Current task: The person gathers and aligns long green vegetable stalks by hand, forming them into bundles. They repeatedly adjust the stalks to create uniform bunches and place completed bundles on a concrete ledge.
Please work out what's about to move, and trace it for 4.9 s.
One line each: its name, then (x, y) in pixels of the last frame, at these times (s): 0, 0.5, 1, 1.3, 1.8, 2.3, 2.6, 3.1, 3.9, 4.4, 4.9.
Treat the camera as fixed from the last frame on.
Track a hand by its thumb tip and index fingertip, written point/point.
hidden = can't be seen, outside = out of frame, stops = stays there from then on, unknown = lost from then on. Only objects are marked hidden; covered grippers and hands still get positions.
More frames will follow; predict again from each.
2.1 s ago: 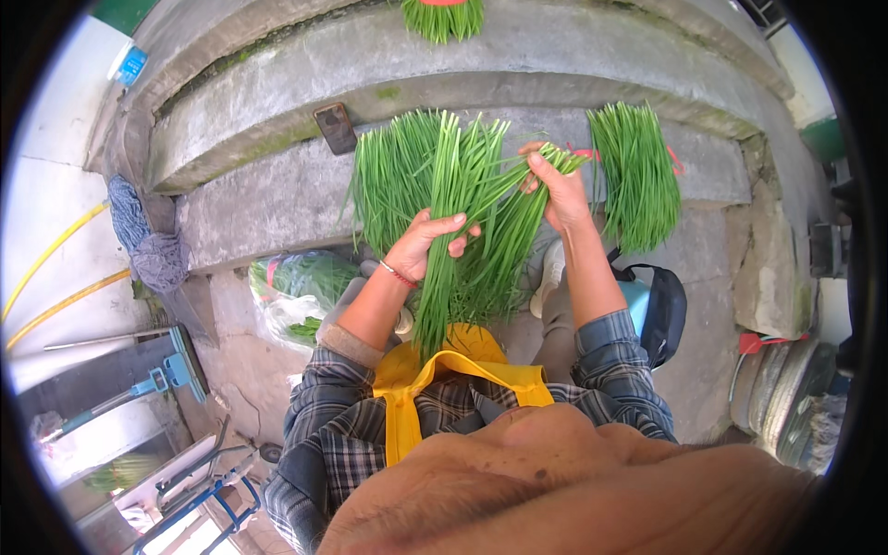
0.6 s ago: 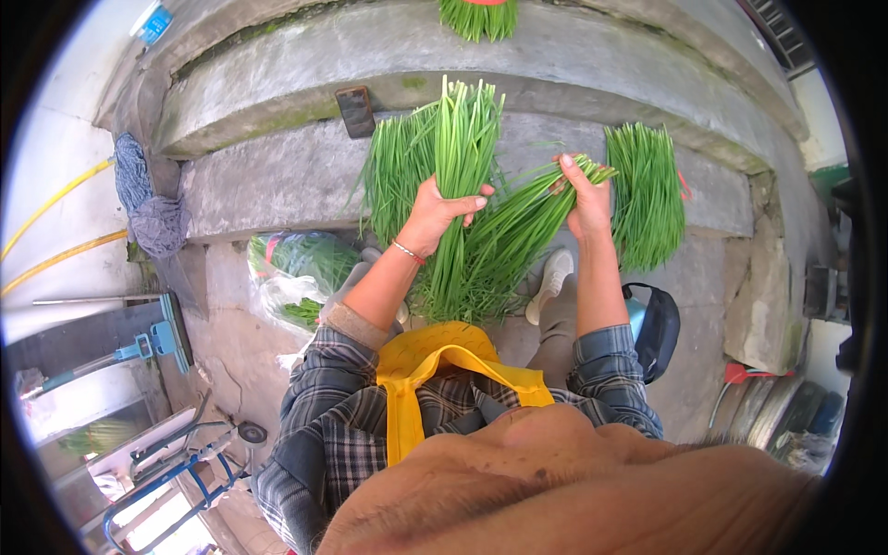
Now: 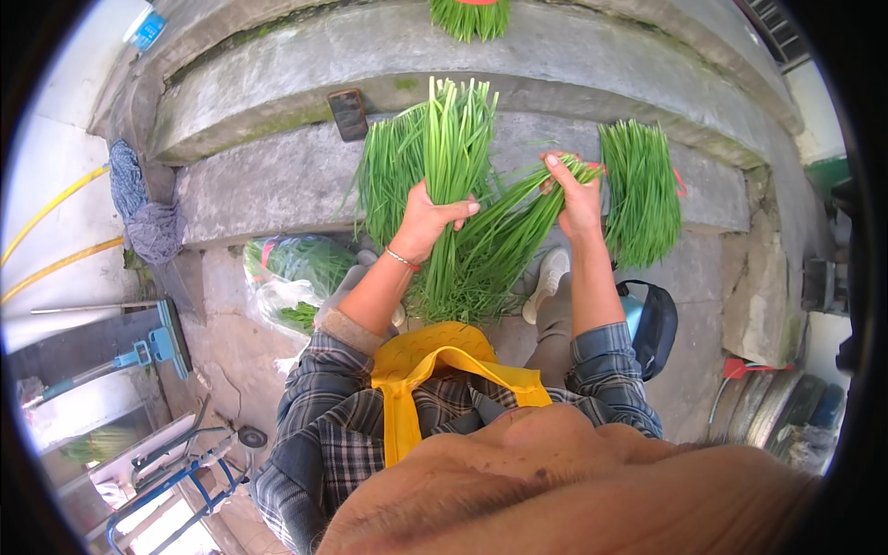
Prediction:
bunch of green chives with pale stems: (452, 185) (412, 183) (456, 204) (451, 202) (457, 209) (452, 207) (445, 206) (426, 195) (458, 199) (459, 205) (455, 209)
bunch of long green chives: (522, 219) (517, 232) (550, 215) (554, 204) (536, 219) (534, 219) (531, 217) (535, 194) (516, 223) (551, 205) (542, 220)
left hand: (475, 207)/(468, 188) (428, 194)/(432, 179) (471, 214)/(479, 206) (468, 203)/(476, 201) (475, 207)/(484, 206) (473, 208)/(476, 201) (466, 204)/(463, 197) (430, 178)/(440, 172) (479, 203)/(470, 184) (479, 212)/(480, 200) (472, 206)/(478, 200)
right hand: (549, 157)/(546, 157) (516, 197)/(523, 194) (554, 160)/(547, 164) (552, 164)/(549, 166) (547, 154)/(546, 157) (551, 155)/(551, 155) (550, 155)/(547, 154) (597, 148)/(592, 146) (508, 184)/(506, 175) (551, 161)/(546, 151) (554, 153)/(553, 158)

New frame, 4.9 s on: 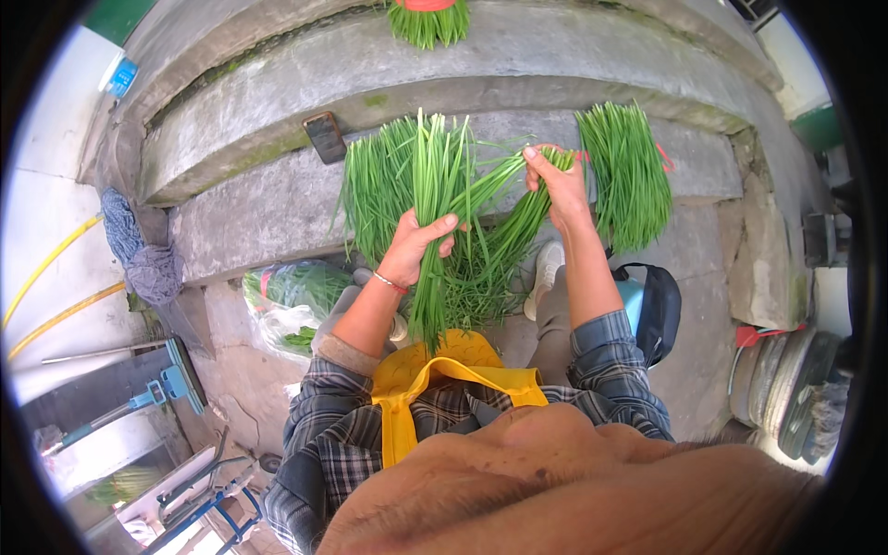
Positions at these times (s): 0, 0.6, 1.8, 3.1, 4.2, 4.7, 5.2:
bunch of green chives with pale stems: (436, 219) (431, 207) (435, 212) (436, 222) (399, 198) (435, 211) (437, 210)
bunch of long green chives: (524, 218) (551, 212) (532, 223) (513, 219) (519, 227) (509, 225) (504, 225)
left hand: (451, 214)/(458, 208) (453, 219)/(450, 209) (456, 227)/(452, 211) (450, 216)/(458, 223) (419, 194)/(416, 193) (463, 212)/(456, 196) (465, 209)/(460, 199)
right hand: (527, 149)/(528, 155) (543, 146)/(546, 152) (514, 164)/(517, 162) (520, 153)/(508, 148) (555, 175)/(545, 173) (550, 174)/(539, 171) (534, 179)/(523, 175)

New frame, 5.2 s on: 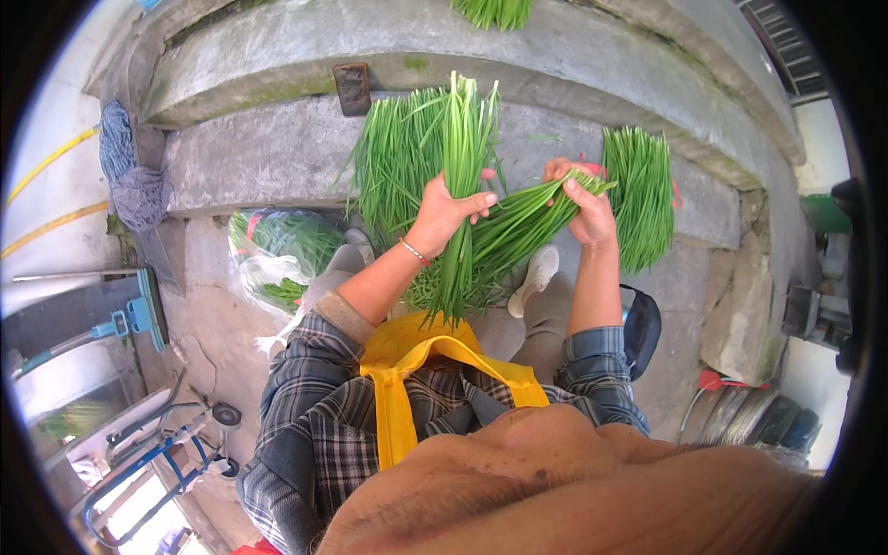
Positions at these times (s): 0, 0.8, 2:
bunch of green chives with pale stems: (462, 187) (436, 176) (457, 174)
left hand: (492, 193)/(488, 183) (462, 183)/(458, 178) (481, 201)/(477, 188)
right hand: (569, 182)/(557, 176) (554, 173)/(541, 168) (531, 182)/(524, 172)

